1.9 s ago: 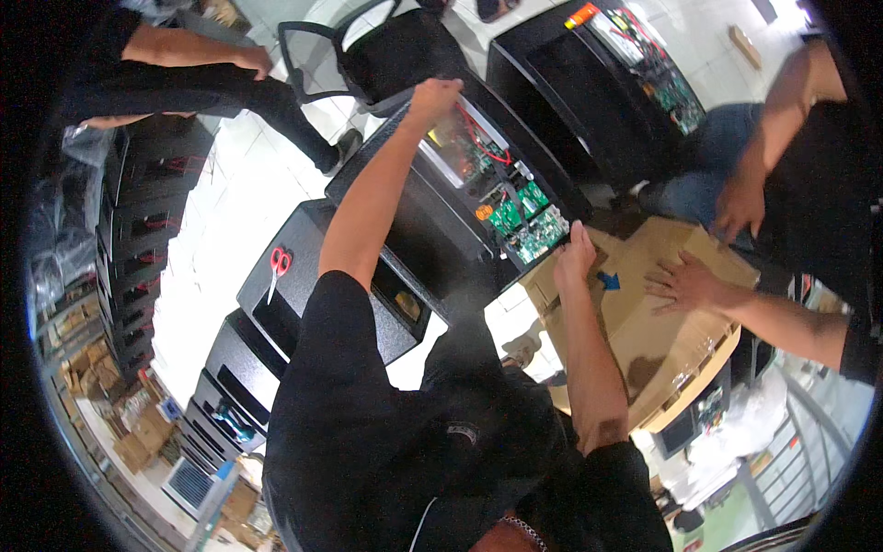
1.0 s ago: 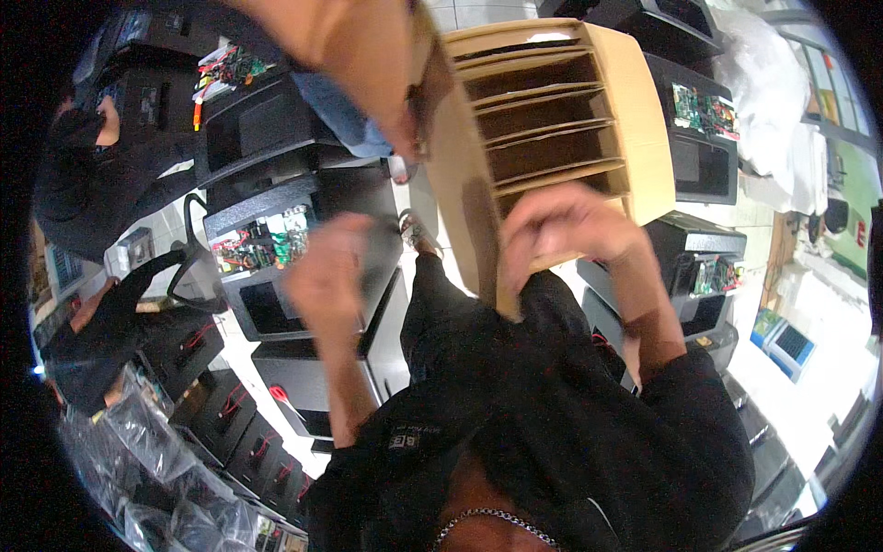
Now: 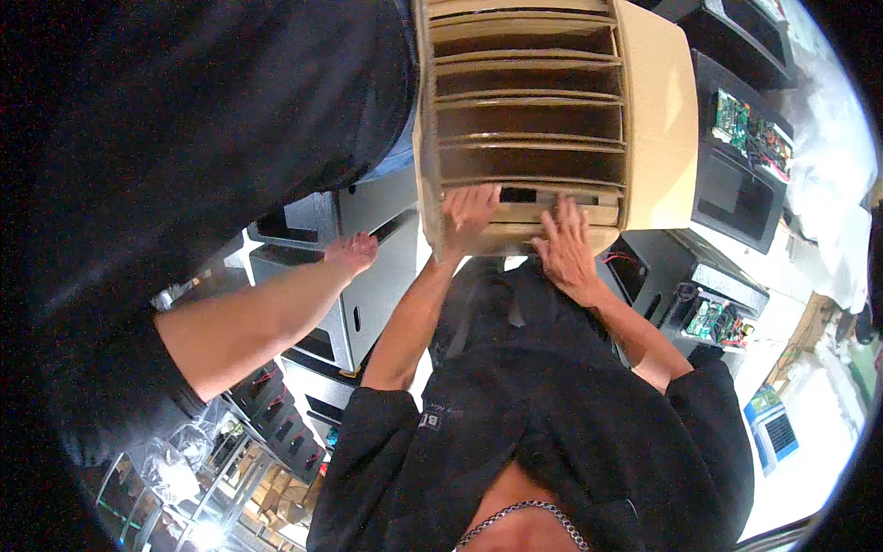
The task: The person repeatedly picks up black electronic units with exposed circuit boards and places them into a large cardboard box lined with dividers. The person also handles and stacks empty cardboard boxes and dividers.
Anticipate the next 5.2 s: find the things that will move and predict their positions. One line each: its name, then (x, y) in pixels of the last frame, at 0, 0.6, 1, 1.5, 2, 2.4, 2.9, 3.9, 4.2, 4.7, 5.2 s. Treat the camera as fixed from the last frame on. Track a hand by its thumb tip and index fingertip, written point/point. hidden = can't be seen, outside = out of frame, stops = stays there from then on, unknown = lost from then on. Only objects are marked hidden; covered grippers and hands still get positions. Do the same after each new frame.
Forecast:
amplifier module with exposed circuit boards: (531, 196) (527, 194) (522, 197) (524, 186) (527, 206) (549, 210) (284, 455) (308, 291) (300, 296) stops
red-handled scissors: (267, 298) (267, 298) (267, 298) (267, 298) (267, 298) (267, 298) (267, 298) (267, 298) (267, 298) (262, 303) (307, 323)
left hand: (495, 196)/(488, 193) (465, 198)/(464, 193) (454, 199)/(453, 198) (457, 194)/(455, 194) (429, 182)/(416, 175) unknown
right hand: (541, 239)/(545, 214) (592, 205)/(585, 194) (589, 213)/(593, 215) (607, 205)/(612, 203) (664, 225)/(664, 219) (641, 200)/(642, 197) (489, 224)/(420, 223) (364, 298)/(358, 281) (357, 298)/(354, 279) (359, 297)/(357, 279) (363, 293)/(371, 295)

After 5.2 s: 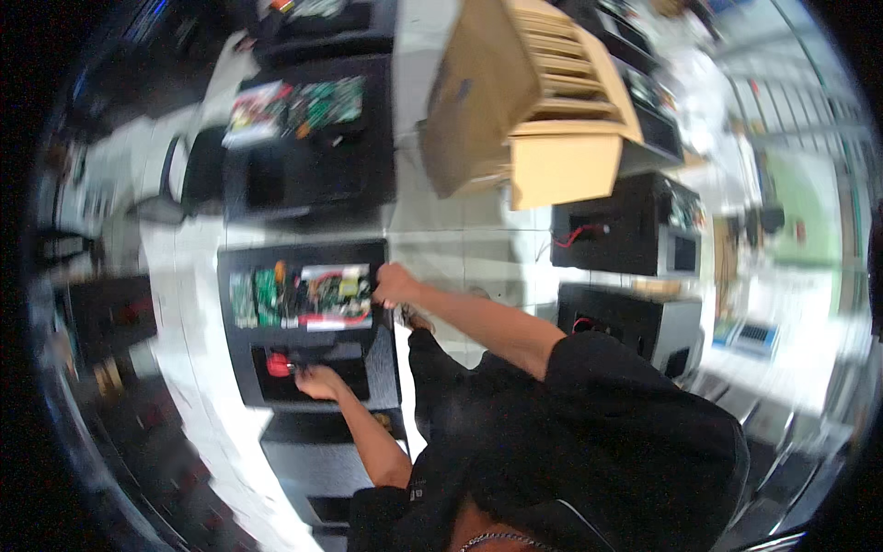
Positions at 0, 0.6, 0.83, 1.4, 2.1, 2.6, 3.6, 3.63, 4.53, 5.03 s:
large cardboard box: (531, 103) (529, 119) (501, 123) (505, 107) (516, 160) (513, 230) (502, 345) (503, 347) (508, 399) (514, 377)
red-handled scissors: (284, 366) (310, 376) stops
bundle of cardboard dividers with red arrow: (573, 99) (573, 99) (573, 99) (573, 99) (573, 99) (573, 99) (573, 99) (573, 99) (520, 377) (597, 472)
bundle of cardboard dividers with red arrow and white label: (556, 48) (556, 48) (556, 48) (556, 48) (556, 48) (556, 48) (556, 48) (556, 48) (556, 48) (487, 295)
left hand: (306, 371)/(297, 373) (475, 176)/(455, 168) (484, 133)/(471, 133) (470, 127)/(467, 130) (450, 211)/(442, 211) (450, 307)/(433, 304) (434, 420)/(424, 413) (433, 422)/(424, 416) (414, 472)/(382, 469) (489, 387)/(503, 355)
right hand: (373, 299)/(385, 300) (612, 161)/(613, 168) (598, 153)/(584, 151) (612, 137)/(594, 142) (605, 215)/(584, 223) (595, 289)/(578, 293) (569, 383)/(565, 371) (568, 385)/(565, 374) (584, 454)/(579, 446) (608, 488)/(613, 485)

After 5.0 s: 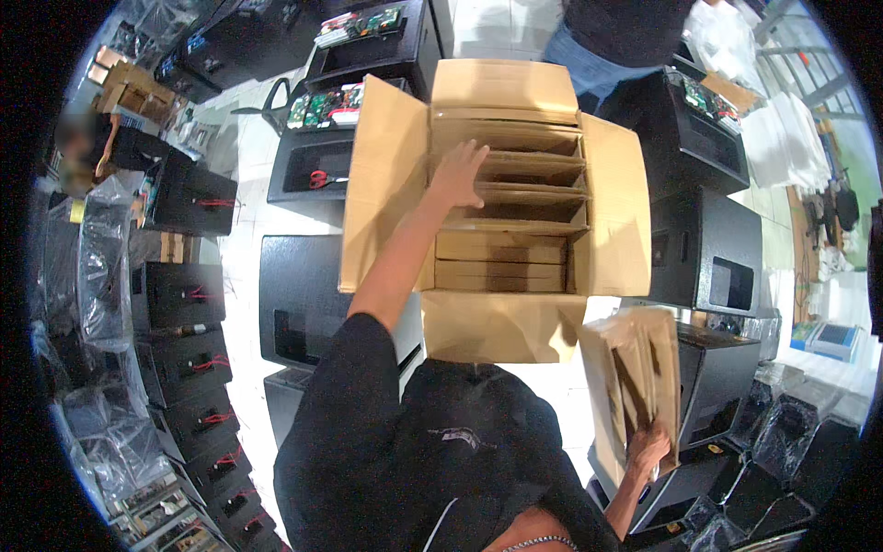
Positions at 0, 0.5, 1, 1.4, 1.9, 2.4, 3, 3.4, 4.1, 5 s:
bundle of cardboard dividers with red arrow: (632, 393) (616, 430) (667, 344) (626, 256) (609, 235) (572, 146) (638, 185) (631, 195) (693, 99) hidden
bundle of cardboard dividers with red arrow and white label: (513, 177) (510, 181) (504, 128) (437, 175) (462, 256) (453, 248) (490, 195) (493, 233) (502, 191) (638, 65)
left hand: (476, 198)/(481, 149) (476, 186)/(491, 163) (444, 163)/(436, 124) (409, 237)/(379, 213) (444, 332)/(398, 316) (451, 331)/(406, 323) (477, 267)/(430, 244) (476, 292)/(439, 279) (488, 258)/(444, 240) (641, 125)/(624, 83)
right hand: (645, 420)/(653, 419) (618, 459)/(632, 457) (678, 398)/(689, 379) (668, 291)/(667, 273) (649, 247)/(645, 226) (625, 160)/(622, 140) (683, 209)/(681, 190) (676, 222)/(674, 202) (737, 140)/(723, 122) (689, 167)/(718, 110)

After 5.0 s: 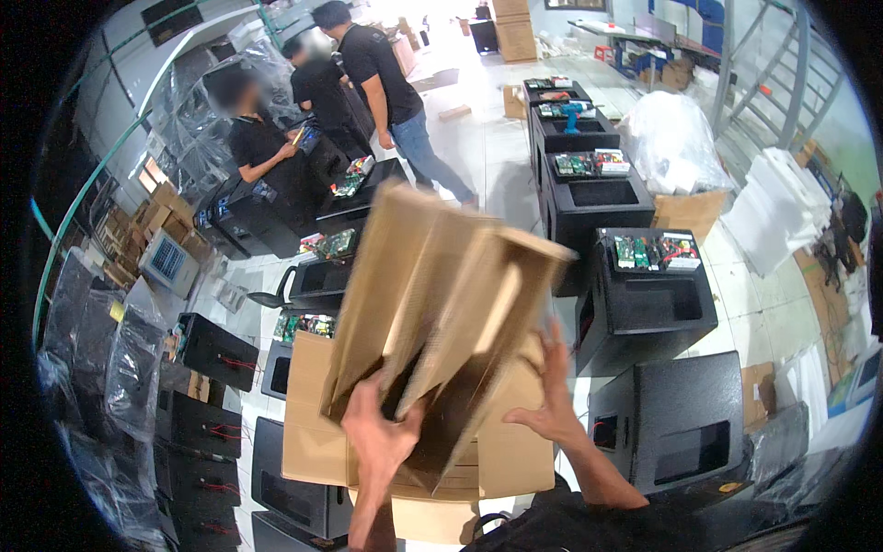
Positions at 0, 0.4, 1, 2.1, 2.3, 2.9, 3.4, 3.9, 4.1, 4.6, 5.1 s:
large cardboard box: (421, 439) (421, 439) (421, 439) (421, 439) (421, 439) (421, 439) (421, 439) (425, 414) stops
bundle of cardboard dividers with red arrow and white label: (439, 331) (699, 289) outside hidden hidden hidden hidden hidden hidden hidden hidden
narrow cardboard spacer: (379, 384) (379, 384) (379, 384) (426, 361) (414, 362) (764, 181) hidden hidden hidden hidden hidden
left hand: (419, 403)/(386, 377) (557, 311)/(601, 261) outside (435, 379)/(428, 358) (418, 374)/(413, 355) (435, 241)/(356, 187) (415, 448)/(392, 432) (454, 498)/(450, 485) (453, 488)/(449, 481) (446, 492)/(448, 473) (443, 485)/(450, 476)
right hand: (503, 420)/(563, 333) (655, 223)/(733, 146) outside (575, 457)/(591, 424) (563, 451)/(577, 418) (799, 348)/(832, 335) (517, 125)/(530, 94) (530, 491)/(543, 466) (502, 503)/(511, 478) unknown

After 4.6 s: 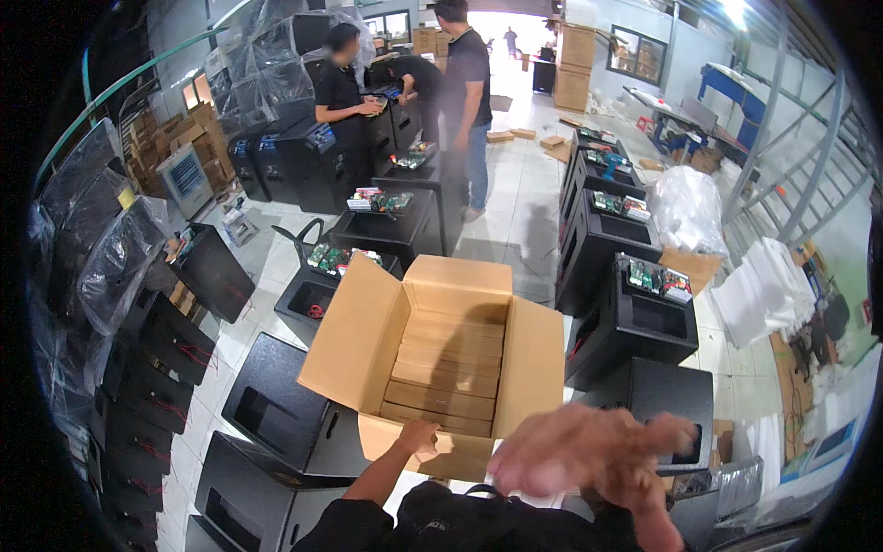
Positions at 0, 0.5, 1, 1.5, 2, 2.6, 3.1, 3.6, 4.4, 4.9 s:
large cardboard box: (444, 362) (442, 362) (431, 389) (429, 412) (425, 418) stops
left hand: (432, 449)/(437, 432) (431, 442)/(438, 435) (437, 477)/(445, 469) (446, 496)/(447, 493) (432, 501)/(428, 493) (435, 498)/(431, 488) (429, 506)/(425, 506) (428, 504)/(426, 487) (405, 499)/(405, 495) (413, 496)/(414, 491)

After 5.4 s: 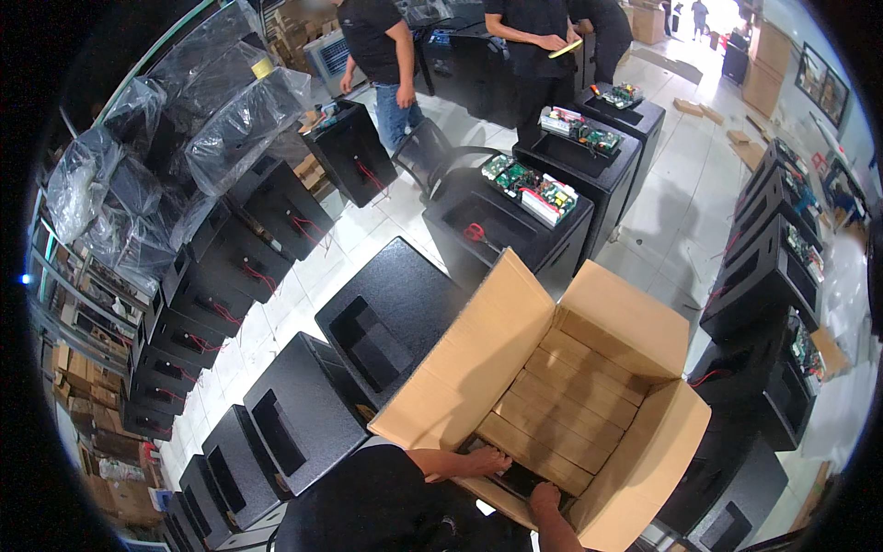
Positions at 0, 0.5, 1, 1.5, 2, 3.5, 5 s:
amplifier module with exposed circuit boards: (519, 479) (525, 478) (524, 485) (655, 545) (709, 549) (762, 481) (762, 481)
left hand: (499, 466)/(495, 463) (497, 467)/(495, 464) (489, 468)/(498, 458) (650, 490)/(646, 484) (725, 510)/(718, 508) (724, 452)/(714, 443) (513, 468)/(520, 451)
right hand: (534, 495)/(540, 494) (537, 500)/(541, 500) (558, 504)/(561, 502) outside outside (702, 546)/(701, 543) (535, 501)/(551, 481)

